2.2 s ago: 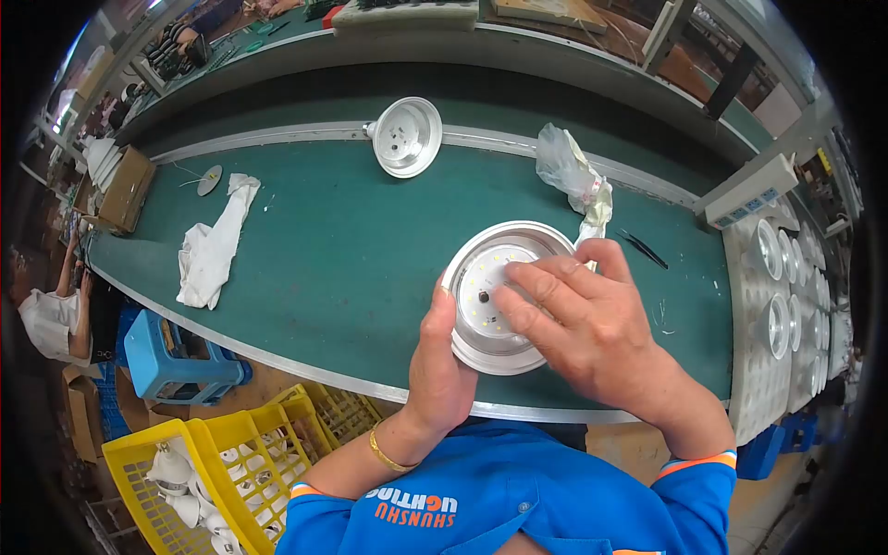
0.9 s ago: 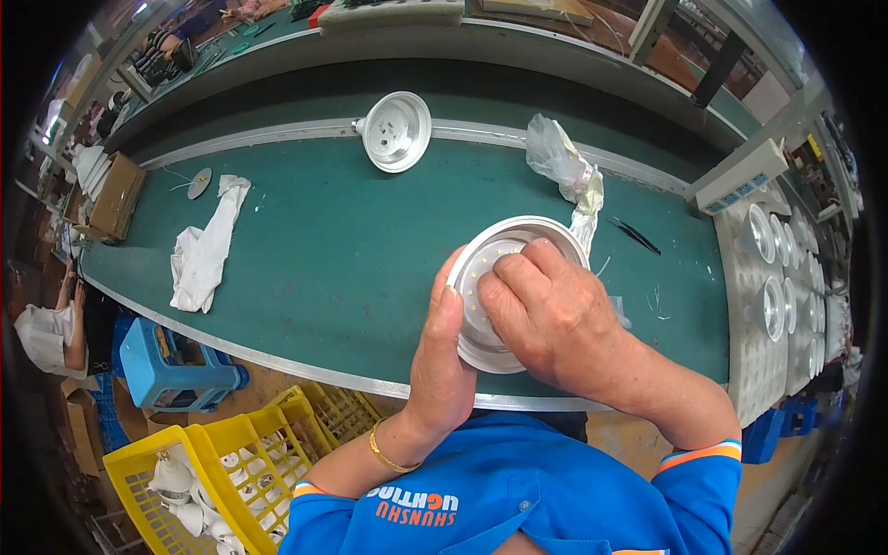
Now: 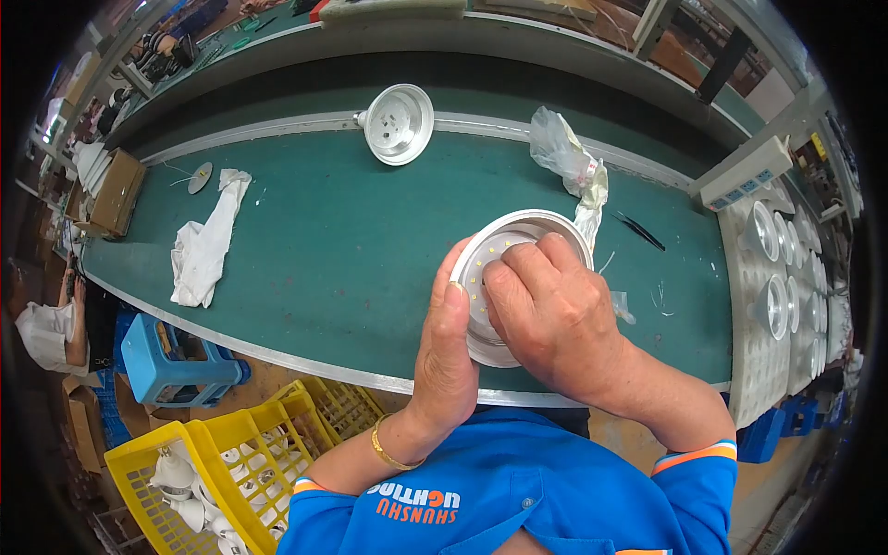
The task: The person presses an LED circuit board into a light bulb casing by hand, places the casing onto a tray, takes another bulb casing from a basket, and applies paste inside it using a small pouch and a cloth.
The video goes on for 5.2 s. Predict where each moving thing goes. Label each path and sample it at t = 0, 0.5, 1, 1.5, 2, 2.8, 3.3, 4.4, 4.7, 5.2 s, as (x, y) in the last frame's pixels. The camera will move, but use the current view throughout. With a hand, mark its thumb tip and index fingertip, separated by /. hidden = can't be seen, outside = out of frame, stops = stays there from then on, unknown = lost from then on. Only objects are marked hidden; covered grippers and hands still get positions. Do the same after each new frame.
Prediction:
white bulb casing with LED board: (519, 287) (512, 281) (506, 274) (517, 276) (514, 278) (518, 283) (515, 284) (511, 276) (511, 277) (508, 268)
right hand: (504, 297)/(508, 282) (503, 291)/(507, 276) (580, 265)/(569, 243) (522, 292)/(511, 262) (518, 295)/(517, 279) (520, 303)/(532, 298) (513, 302)/(524, 297) (531, 306)/(527, 282) (530, 321)/(511, 286) (526, 308)/(509, 279)

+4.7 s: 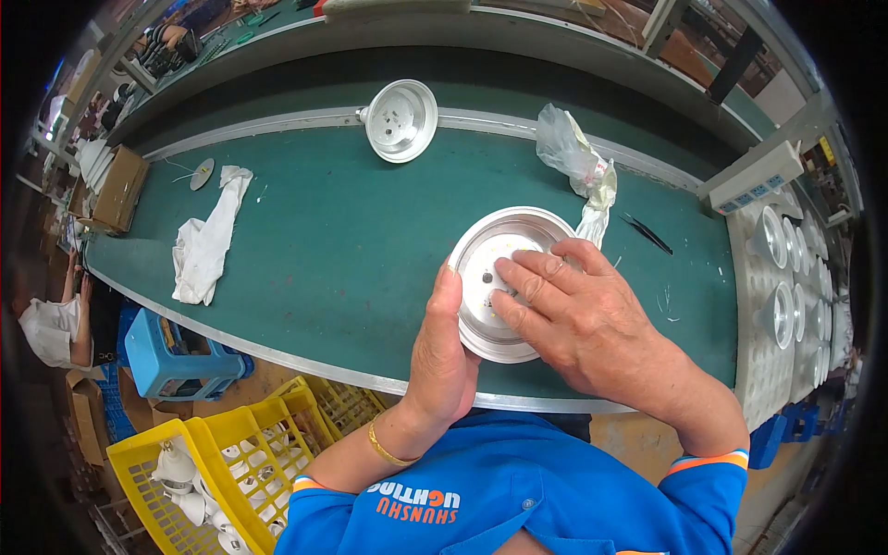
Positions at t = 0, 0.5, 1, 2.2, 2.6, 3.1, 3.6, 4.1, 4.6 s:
white bulb casing with LED board: (513, 284) (510, 274) (508, 288) (498, 283) (525, 307) (521, 320) (569, 317) (580, 286) (580, 263)
left hand: (438, 264)/(491, 243) (431, 251)/(489, 231) (429, 259)/(485, 241) (474, 287)/(481, 252) (507, 299)/(503, 267) (519, 307)/(503, 268) (567, 297)/(546, 268) (573, 275)/(548, 231) (581, 260)/(554, 223)
right hand: (532, 329)/(513, 293) (528, 317)/(510, 286) (612, 263)/(605, 227) (563, 280)/(544, 259) (546, 298)/(549, 266) (553, 304)/(564, 277) (601, 299)/(614, 276) (609, 269)/(620, 246) (599, 247)/(607, 224)

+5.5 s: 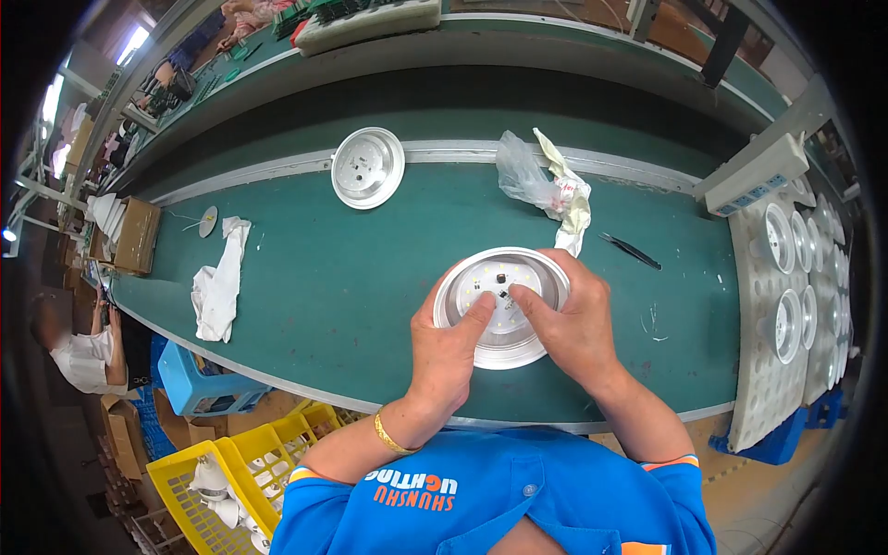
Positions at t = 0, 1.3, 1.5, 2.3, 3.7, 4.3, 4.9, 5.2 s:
white bulb casing with LED board: (502, 307) (408, 285) (410, 285) (416, 289) (417, 290) (427, 307) (423, 319) (426, 318)
long white paste pouch: (570, 234) (570, 234) (570, 234) (564, 259) (552, 266) (485, 305) (432, 304) (430, 301)
left hand: (493, 295)/(479, 266) (399, 279)/(386, 258) unknown
right hand: (516, 291)/(527, 263) (570, 163)/(582, 167) (563, 173)/(573, 169) (571, 166)/(573, 162) (570, 208)/(575, 214) (453, 307)/(464, 291) (434, 311)/(427, 304) (434, 308)/(428, 300)

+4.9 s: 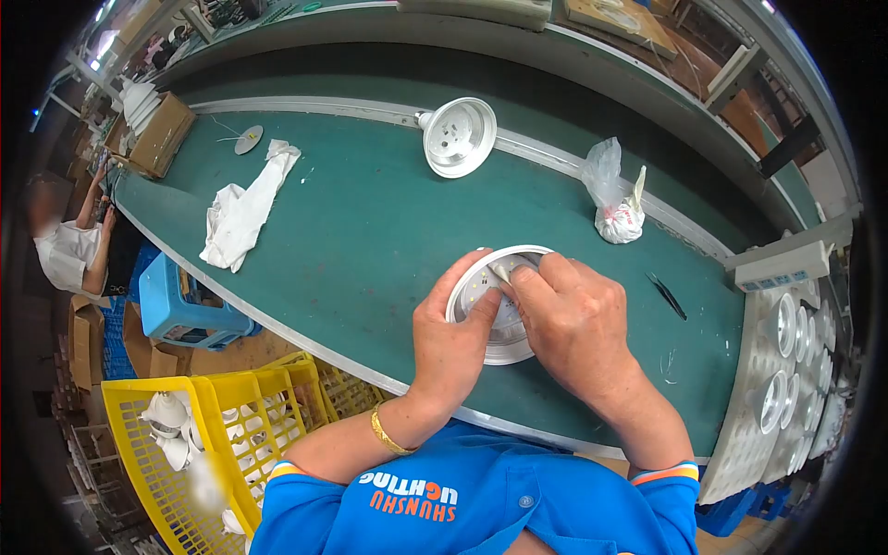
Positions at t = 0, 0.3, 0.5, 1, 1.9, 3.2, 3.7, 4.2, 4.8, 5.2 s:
white bulb casing with LED board: (505, 304) (507, 304) (507, 304) (508, 302) (510, 290) (519, 289) (526, 293) (524, 292) (527, 292) (517, 290)
long white paste pouch: (524, 291) (522, 288) (524, 290) (540, 285) (620, 314) (592, 278) (609, 267) stops
left hand: (497, 291)/(489, 255) (499, 290)/(489, 251) (502, 292)/(490, 256) (504, 290)/(486, 253) (503, 284)/(490, 263) (510, 282)/(499, 266) (518, 285)/(506, 267) (514, 286)/(505, 266) (508, 282)/(505, 265) (496, 278)/(497, 263)
right hand: (528, 299)/(531, 290) (529, 295)/(532, 286) (532, 293)/(537, 284) (544, 289)/(555, 294) (621, 296)/(612, 294) (629, 224)/(640, 208) (563, 327)/(562, 303) (517, 350)/(529, 310) (505, 358)/(515, 309) (498, 358)/(507, 306)

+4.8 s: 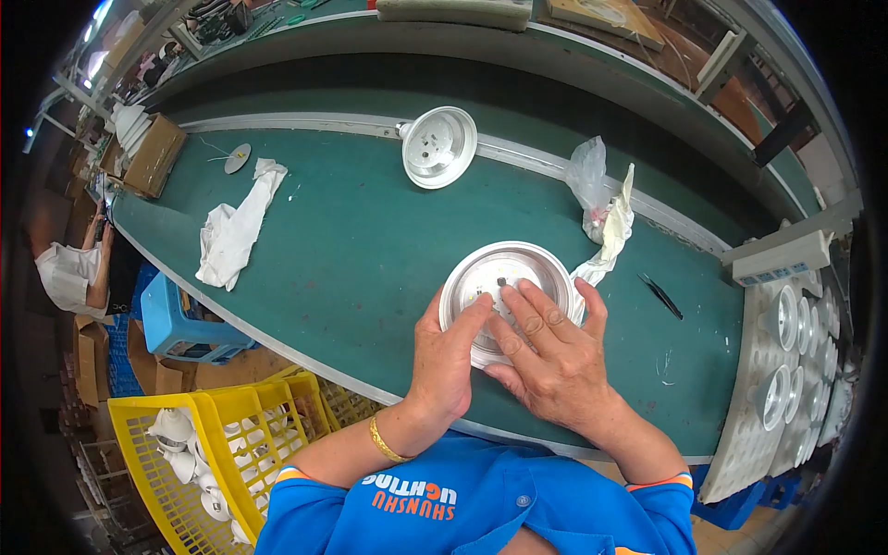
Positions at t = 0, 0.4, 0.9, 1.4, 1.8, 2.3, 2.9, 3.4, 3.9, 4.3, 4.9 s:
white bulb casing with LED board: (506, 304) (496, 303) (452, 291) (442, 292) (479, 298) (514, 313) (524, 319) (522, 317) (501, 302) (503, 301) (510, 301)
left hand: (486, 295)/(485, 277) (473, 293)/(476, 275) (415, 281)/(430, 264) (374, 274)/(414, 253) (400, 272)/(452, 255) (433, 277)/(490, 261) (439, 291)/(506, 275) (441, 292)/(495, 278) (419, 279)/(474, 260) (421, 277)/(474, 260) (429, 277)/(482, 262)
right hand: (487, 371)/(496, 322) (481, 371)/(486, 320) (531, 360)/(532, 327) (534, 353)/(536, 325) (541, 355)/(565, 310) (539, 387)/(621, 290) (484, 406)/(514, 338) (482, 389)/(511, 327) (535, 373)/(557, 334) (554, 366)/(571, 337) (518, 381)/(594, 273)

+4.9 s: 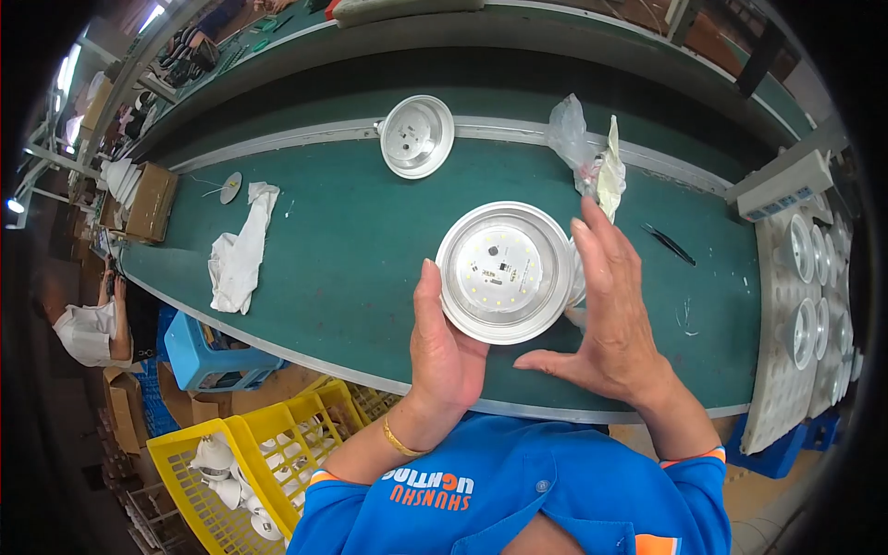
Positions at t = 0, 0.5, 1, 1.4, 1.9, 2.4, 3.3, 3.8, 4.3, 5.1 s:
white bulb casing with LED board: (505, 272) (619, 317) (718, 361) (733, 411) (743, 442) hidden (836, 315) (826, 316) stops
right hand: (528, 352)/(577, 226) (622, 327)/(670, 221) (760, 367)/(760, 339) (758, 422)/(765, 400) (763, 454)/(766, 440) unknown

